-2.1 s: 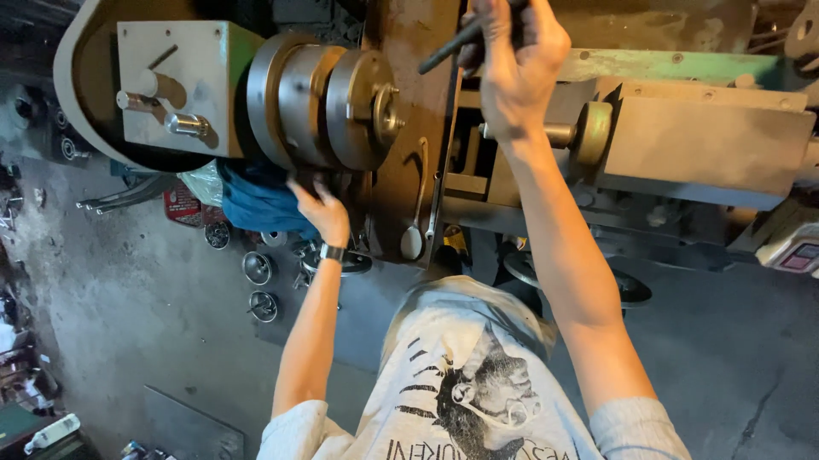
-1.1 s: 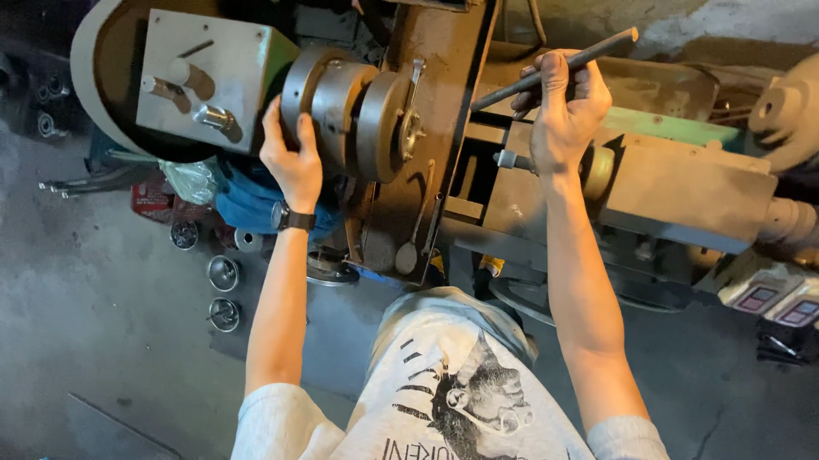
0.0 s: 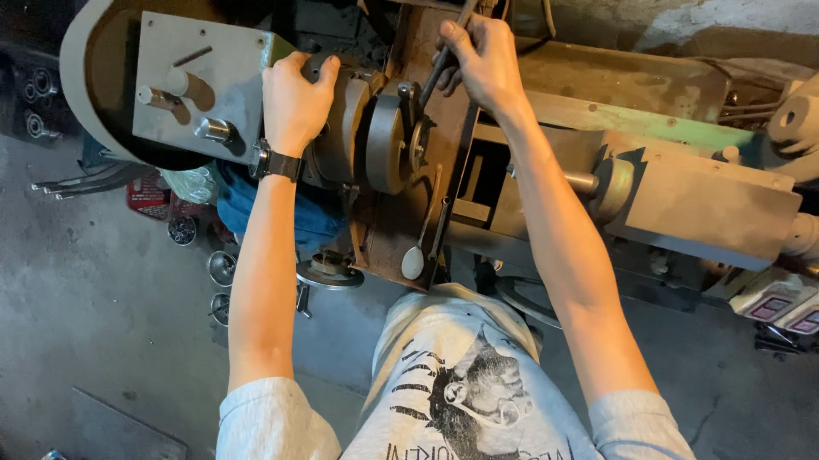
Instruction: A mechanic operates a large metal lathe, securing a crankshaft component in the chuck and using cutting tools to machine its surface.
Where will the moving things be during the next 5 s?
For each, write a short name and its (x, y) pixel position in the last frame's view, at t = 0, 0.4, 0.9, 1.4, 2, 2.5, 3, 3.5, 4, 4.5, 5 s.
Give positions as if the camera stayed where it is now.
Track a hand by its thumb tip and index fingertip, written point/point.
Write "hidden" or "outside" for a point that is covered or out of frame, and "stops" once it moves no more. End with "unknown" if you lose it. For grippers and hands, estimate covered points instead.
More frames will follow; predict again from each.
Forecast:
dark metal rod: (449, 46) (554, 143) (493, 260) (504, 268) (486, 84) (455, 35) (467, 42) (486, 218) (493, 256) (517, 284) (507, 270)
left hand: (333, 59)/(310, 55) (325, 73)/(312, 71) (329, 218)/(320, 205) (348, 44)/(331, 29) (331, 68)/(309, 56) (334, 58)/(323, 70) (335, 59)/(310, 62) (323, 182)/(300, 167) (301, 118)/(284, 98) (350, 50)/(320, 77) (333, 204)/(317, 190)
right hand: (454, 23)/(449, 37) (562, 132)/(535, 136) (495, 252)/(485, 259) (506, 264)/(497, 267) (502, 54)/(493, 76) outside/(462, 14) (487, 6)/(475, 23) (484, 203)/(474, 217) (497, 251)/(489, 257) (520, 279)/(510, 282) (508, 262)/(499, 273)

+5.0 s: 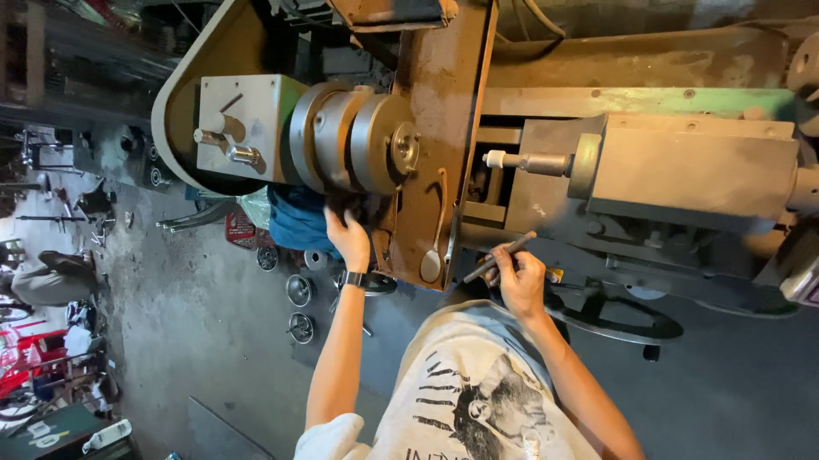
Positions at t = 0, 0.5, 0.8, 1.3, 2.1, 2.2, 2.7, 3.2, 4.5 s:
dark metal rod: (499, 257) (487, 257) (483, 255) (391, 90) (320, 63) (309, 117) (398, 235) (382, 254) (382, 254)
round lathe chuck with mounted crank part: (351, 138) (352, 136) (356, 137) (342, 135) (332, 130) (324, 129) (340, 139) stops
small steel wrench: (452, 238) (452, 238) (452, 238) (452, 238) (452, 238) (452, 238) (450, 212) (449, 186) (402, 148)
left hand: (342, 207)/(328, 196) (314, 96)/(303, 86) (318, 91)/(306, 85) (306, 109)/(286, 87) (372, 143)/(362, 122) (355, 134)/(327, 102) (306, 94)/(301, 98) (308, 92)/(302, 89) (310, 99)/(296, 90)
right hand: (495, 248)/(490, 259) (486, 252)/(482, 258) (486, 252)/(484, 258) (421, 69)/(418, 84) (401, 52)/(407, 67) (412, 125)/(413, 132) (441, 249)/(434, 248) (448, 217)/(448, 203) (392, 168)/(398, 157)

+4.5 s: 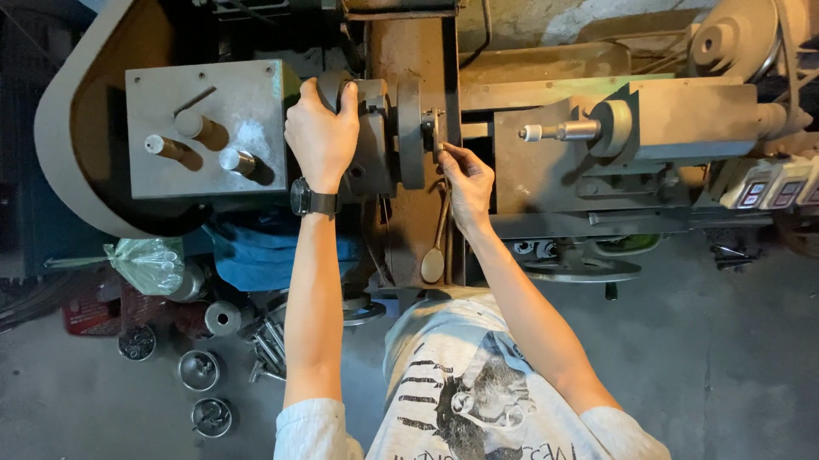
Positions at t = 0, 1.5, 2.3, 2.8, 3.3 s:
small steel wrench: (438, 138) (438, 143) (461, 158) (443, 140) (449, 142)
left hand: (350, 85)/(315, 80) (341, 103)/(315, 88) (350, 176)/(313, 160) (348, 107)/(311, 85) (342, 112)/(310, 95)
right hand: (442, 157)/(443, 146) (443, 163)/(443, 153) (458, 166)/(460, 157) (443, 163)/(443, 149) (450, 167)/(456, 149)

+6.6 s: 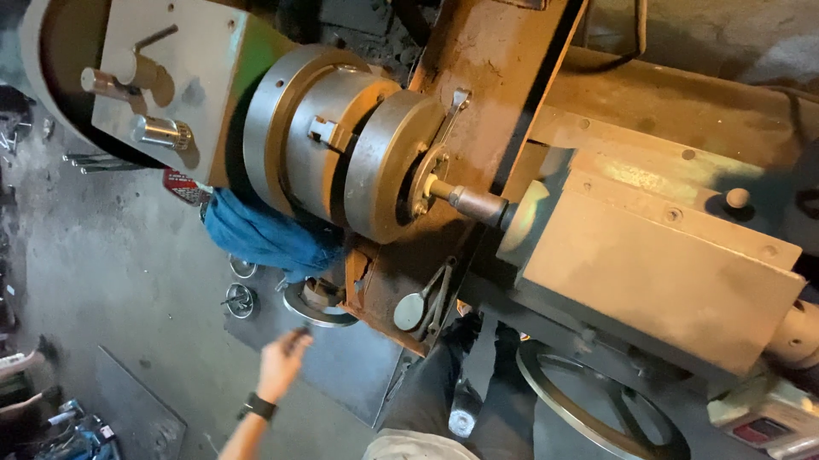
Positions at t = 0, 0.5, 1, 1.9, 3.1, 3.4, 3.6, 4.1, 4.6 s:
dark metal rod: (438, 304) (438, 304) (438, 304) (438, 304) (438, 304) (430, 306) (411, 331) (432, 344) outside
round lathe chuck with mounted crank part: (339, 143) (339, 143) (361, 137) (374, 135) (367, 144) (365, 148) (363, 146) (301, 165) (268, 177)
large spoked handwheel: (601, 406) (601, 406) (595, 403) (577, 424) stops
small steel handwheel: (320, 303) (318, 303) (260, 344) stops
boxy grinding spindle head: (659, 268) (659, 268) (645, 236) (609, 303) stops
left hand: (312, 335)/(310, 327) (305, 339)/(307, 338) (304, 75)/(295, 47) (294, 300)/(286, 283) unknown

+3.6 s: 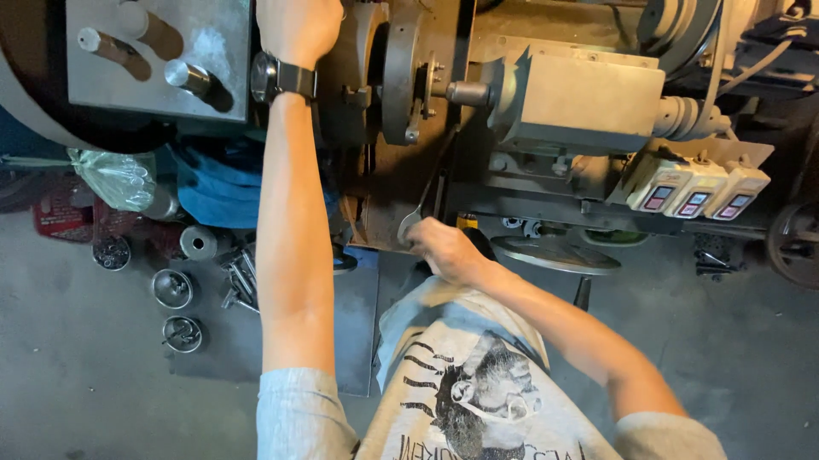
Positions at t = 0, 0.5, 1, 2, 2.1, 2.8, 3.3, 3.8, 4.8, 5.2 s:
dark metal rod: (438, 211) (448, 226) (676, 138) (639, 276) (627, 271) (608, 287) (692, 275) (539, 252) (510, 225) (562, 23)
left hand: outside/(324, 7) (334, 224)/(330, 211) (226, 250)/(215, 249) (323, 134)/(284, 114) (313, 201)/(302, 183) (287, 250)/(259, 256) outside (320, 141)/(291, 126) (317, 60)/(284, 26) outside/(309, 9)
right hand: (411, 246)/(407, 242) (439, 232)/(440, 220) (649, 101)/(646, 93) (654, 250)/(654, 254) (644, 242)/(651, 250) (617, 278)/(611, 278) (691, 264)/(664, 266) (540, 246)/(524, 249) (521, 221)/(505, 222) (560, 22)/(524, 14)

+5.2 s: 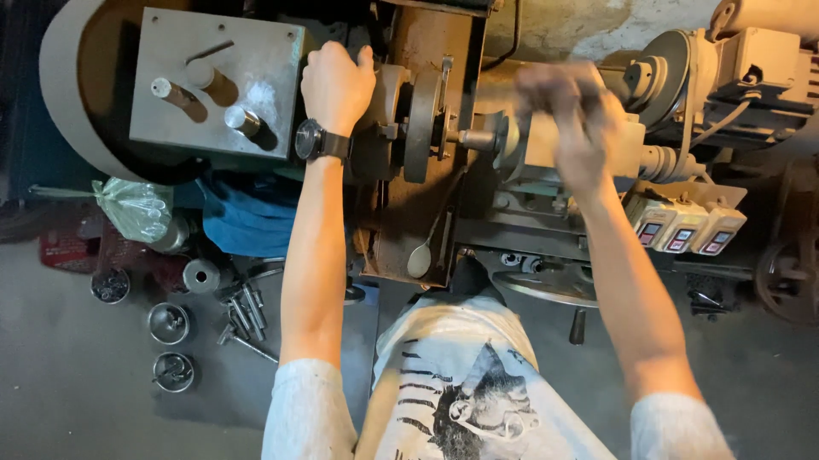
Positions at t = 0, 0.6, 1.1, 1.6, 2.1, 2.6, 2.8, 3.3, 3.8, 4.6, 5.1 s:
dark metal rod: (563, 87) (521, 22) (607, 69) (610, 66) (602, 68) (606, 68) (607, 69) (611, 66) (608, 68) outside (606, 47)
left hand: (366, 48)/(347, 71) (372, 50)/(343, 64) (361, 205)/(338, 194) (363, 70)/(336, 61) (302, 286)/(277, 291) (262, 257)/(258, 246) (380, 68)/(354, 46) (359, 150)/(330, 131) (353, 181)/(345, 168) (371, 44)/(351, 58) (363, 76)/(341, 66)
right hand: (564, 87)/(535, 80) (538, 6)/(544, 27) (599, 65)/(599, 71) (601, 64)/(601, 66) (598, 65)/(597, 72) (600, 64)/(601, 69) (598, 64)/(602, 74) (600, 62)/(605, 69) (599, 65)/(602, 70) (477, 5)/(470, 7) (589, 45)/(590, 50)

